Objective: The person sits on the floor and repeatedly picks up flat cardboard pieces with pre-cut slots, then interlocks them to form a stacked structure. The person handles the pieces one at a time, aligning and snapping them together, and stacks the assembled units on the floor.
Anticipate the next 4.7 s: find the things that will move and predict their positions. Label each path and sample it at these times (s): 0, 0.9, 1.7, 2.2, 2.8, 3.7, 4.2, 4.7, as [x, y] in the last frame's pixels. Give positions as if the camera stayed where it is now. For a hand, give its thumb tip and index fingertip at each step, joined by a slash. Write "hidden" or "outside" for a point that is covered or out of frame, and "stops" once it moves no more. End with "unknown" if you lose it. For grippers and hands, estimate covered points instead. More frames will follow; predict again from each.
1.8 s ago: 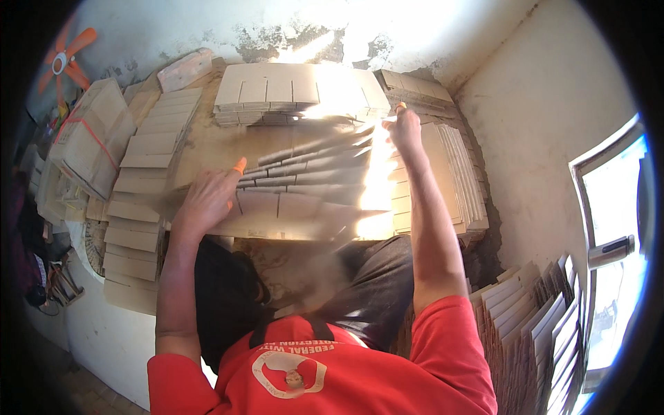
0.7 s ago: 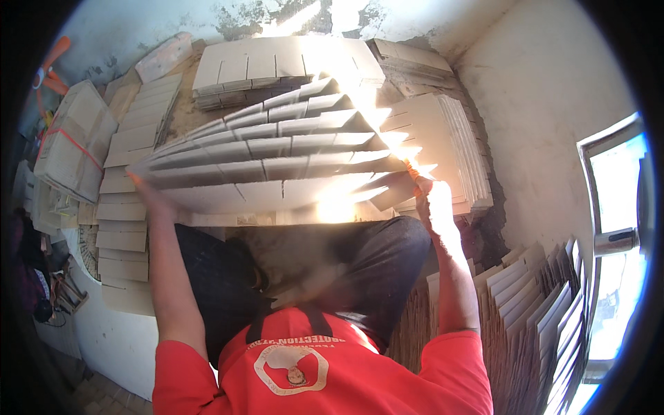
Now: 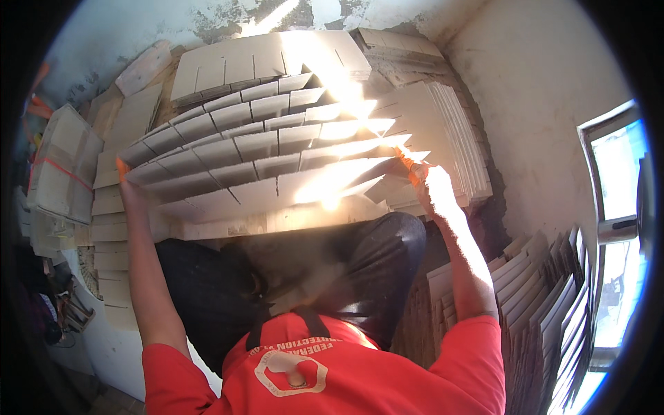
slotted cardboard divider grid: [275, 150] [287, 158] [270, 153] [259, 157] [251, 160] [251, 165] [257, 165] [266, 154]
slotted cardboard sheet: [420, 133] [429, 148] [436, 101] [403, 105] [380, 109] [350, 122] [341, 128] [330, 119]
left hand: [122, 164]/[131, 152] [134, 189]/[124, 167] [314, 187]/[314, 179] [319, 187]/[318, 182] [317, 186]/[318, 177] [286, 113]/[276, 109] [276, 119]/[277, 117] [261, 89]/[258, 84]
right hand: [412, 176]/[411, 168] [454, 167]/[469, 159] [502, 134]/[511, 102] [467, 129]/[470, 92] [447, 133]/[451, 94] [406, 161]/[403, 109] [393, 162]/[382, 123] [389, 169]/[373, 121]

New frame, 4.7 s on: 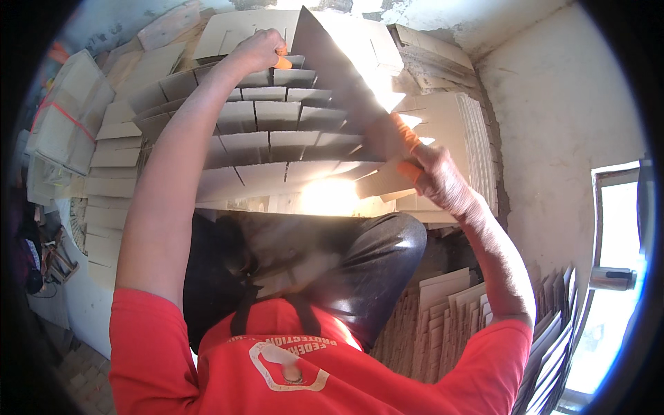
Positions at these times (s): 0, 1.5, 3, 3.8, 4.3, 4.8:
slotted cardboard divider grid: [275, 130] [274, 128] [313, 133] [300, 127] [297, 124] [303, 122]
slotted cardboard sheet: [351, 104] [332, 107] [361, 137] [344, 116] [342, 113] [352, 114]
left hand: [282, 61]/[278, 56] [269, 65]/[274, 61] [334, 121]/[337, 107] [300, 116]/[306, 100] [295, 114]/[303, 102] [290, 103]/[283, 103]
right hand: [403, 167]/[396, 114] [330, 105]/[333, 97] [392, 186]/[386, 163] [373, 165]/[372, 139] [366, 170]/[363, 141] [380, 169]/[371, 134]

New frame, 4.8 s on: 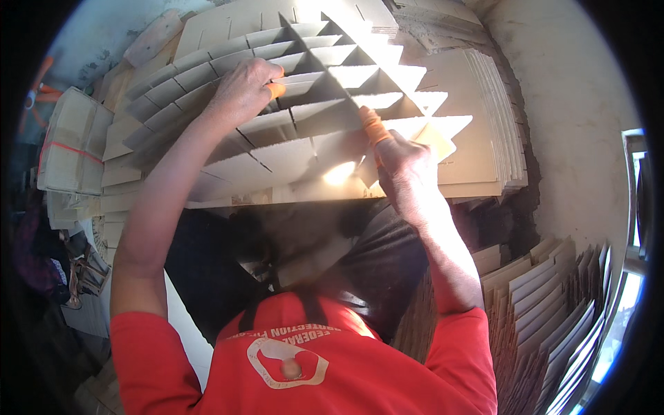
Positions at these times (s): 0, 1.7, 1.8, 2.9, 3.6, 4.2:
slotted cardboard divider grid: [290, 107] [269, 132] [264, 129] [272, 145] [293, 144] [294, 108]
slotted cardboard sheet: [337, 88] [342, 91] [338, 89] [352, 94] [377, 109] [353, 88]
left hand: [273, 89]/[267, 90] [247, 165]/[253, 163] [254, 130]/[261, 142] [338, 132]/[347, 124] [327, 143]/[333, 139] [198, 112]/[201, 97]
right hand: [381, 147]/[361, 108] [402, 185]/[396, 150] [394, 181]/[391, 145] [326, 115]/[324, 113] [459, 90]/[457, 65] [402, 195]/[397, 171]

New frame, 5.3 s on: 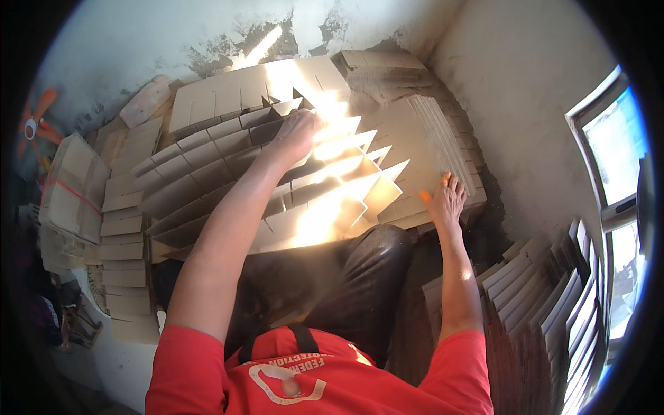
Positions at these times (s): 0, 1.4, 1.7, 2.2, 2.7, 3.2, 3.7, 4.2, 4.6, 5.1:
slotted cardboard divider grid: [280, 171] [221, 193] [221, 193] [218, 193] [219, 193] [219, 194] [230, 188] [232, 190] [233, 189] [239, 189]
slotted cardboard sheet: [410, 156] [330, 116] [316, 120] [313, 123] [312, 130] [314, 132] [310, 130] [307, 138] [301, 144] [297, 146]
left hand: [303, 130]/[310, 130] [272, 229]/[267, 214] [275, 225]/[273, 216] [273, 220]/[272, 212] [275, 222]/[274, 216] [277, 223]/[275, 219] [215, 135]/[223, 125] [221, 141]/[227, 137] [234, 138]/[231, 128] [223, 134]/[227, 126]
right hand: [425, 194]/[448, 174] [407, 139]/[410, 90] [376, 141]/[380, 93] [362, 143]/[368, 98] [361, 161]/[368, 119] [360, 163]/[366, 120] [364, 170]/[370, 126] [360, 175]/[363, 128] [350, 183]/[350, 142] [350, 188]/[352, 146]

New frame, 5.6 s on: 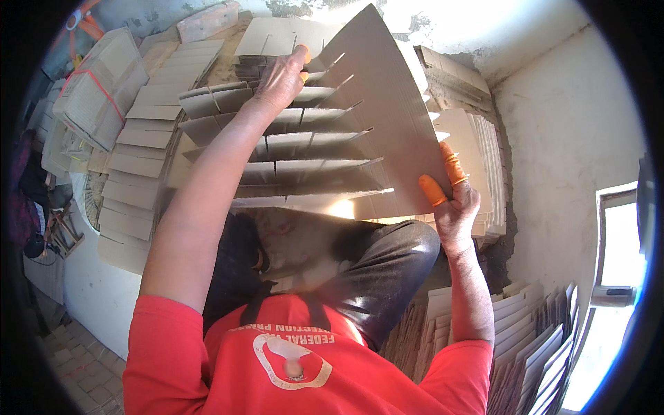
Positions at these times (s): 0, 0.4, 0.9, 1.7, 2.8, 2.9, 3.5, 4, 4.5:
slotted cardboard divider grid: [290, 138] [292, 138] [294, 135] [306, 127] [326, 133] [320, 134] [323, 131] [323, 131] [297, 126]
slotted cardboard sheet: hidden hidden hidden hidden [383, 122] [386, 136] [401, 143] [401, 143] hidden
slotted cardboard sheet: [379, 121] [375, 121] [364, 120] [357, 108] [356, 137] [353, 143] [365, 143] [365, 143] hidden
slotted cardboard sheet: hidden hidden hidden [471, 167] [471, 167] [471, 167] [453, 171] [535, 121] [376, 100]
left hand: [301, 69]/[302, 58] [305, 74]/[318, 65] [309, 78]/[308, 62] [324, 189]/[331, 185] [328, 76]/[333, 51] [328, 89]/[326, 63] [272, 136]/[276, 97] [276, 191]/[277, 161] [308, 187]/[313, 175]
right hand: [424, 179]/[442, 143] [425, 177]/[436, 139] [409, 155]/[413, 117] [396, 168]/[390, 131] [406, 154]/[401, 138] [442, 163]/[448, 140] [465, 199]/[487, 188] [541, 173]/[563, 161] [442, 146]/[450, 90]

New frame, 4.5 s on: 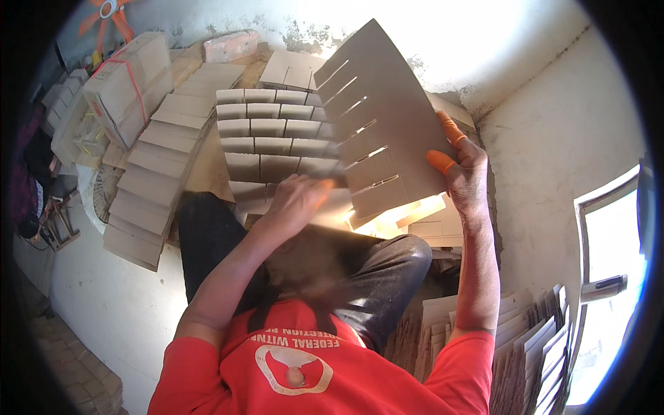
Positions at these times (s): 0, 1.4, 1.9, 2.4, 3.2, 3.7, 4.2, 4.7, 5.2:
slotted cardboard divider grid: [306, 150] [305, 146] [309, 143] [324, 153] [330, 152] [327, 151] [343, 156] [320, 162] [287, 160]
slotted cardboard sheet: hidden hidden hidden hidden [366, 145] [371, 157] [374, 159] [367, 166] hidden
slotted cardboard sheet: [382, 124] [343, 123] [333, 124] [329, 131] [331, 141] [333, 160] [331, 150] [332, 167] hidden
slotted cardboard sheet: [438, 223] [438, 223] [438, 223] [438, 223] [438, 223] [438, 223] [452, 190] [483, 128] [303, 133]
left hand: [322, 195]/[327, 185] [324, 187]/[331, 182] [320, 189]/[330, 185] [325, 188]/[329, 181] [312, 172]/[310, 172] [358, 185]/[355, 140] [364, 206]/[370, 161] [274, 209]/[273, 192] [283, 208]/[280, 198]
right hand: [432, 157]/[437, 116] [378, 163]/[374, 123] [366, 155]/[353, 117] [354, 173]/[348, 167] [359, 198]/[349, 169] [463, 192]/[475, 179] [463, 217]/[477, 212] [503, 174]/[530, 154] [396, 157]/[409, 99]

